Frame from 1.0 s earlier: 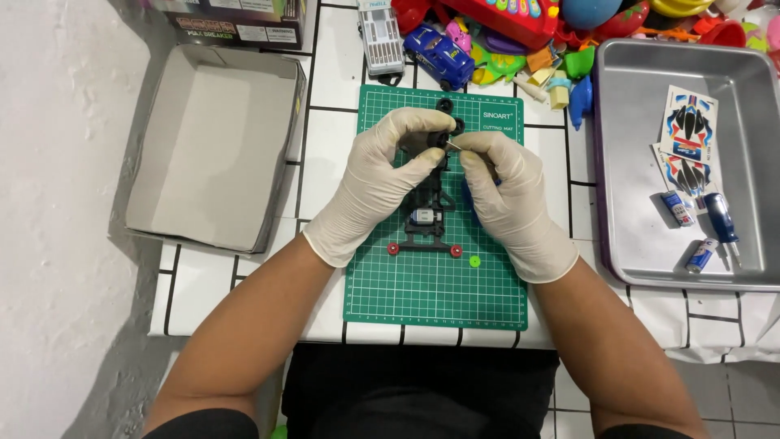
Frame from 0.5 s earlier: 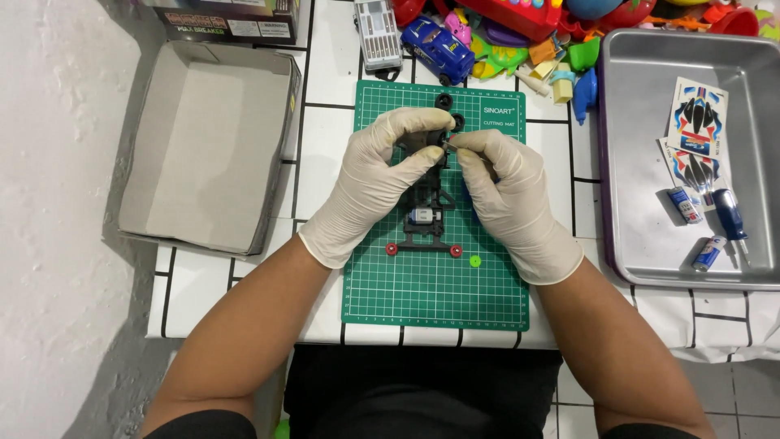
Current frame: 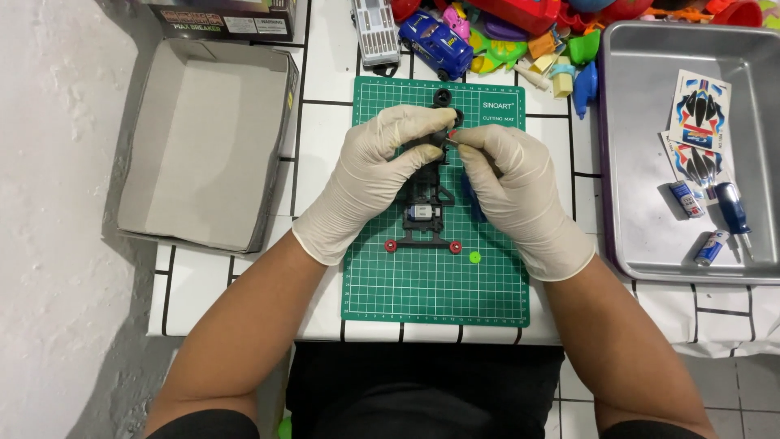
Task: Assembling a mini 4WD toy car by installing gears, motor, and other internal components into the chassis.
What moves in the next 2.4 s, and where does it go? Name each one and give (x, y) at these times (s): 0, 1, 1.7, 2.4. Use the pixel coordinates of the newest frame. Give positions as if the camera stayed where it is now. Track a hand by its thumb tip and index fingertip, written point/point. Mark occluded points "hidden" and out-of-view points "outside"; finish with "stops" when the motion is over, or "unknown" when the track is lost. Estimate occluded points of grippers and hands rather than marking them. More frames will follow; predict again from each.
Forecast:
small black wheel: (436, 138) (447, 142) (477, 148) (547, 107)
left hand: (446, 147)/(447, 112) (446, 156)/(458, 121) (444, 155)/(449, 128) (421, 189)/(420, 124)
right hand: (465, 145)/(456, 139) (464, 152)/(458, 147) (463, 153)/(478, 131) (538, 116)/(569, 86)

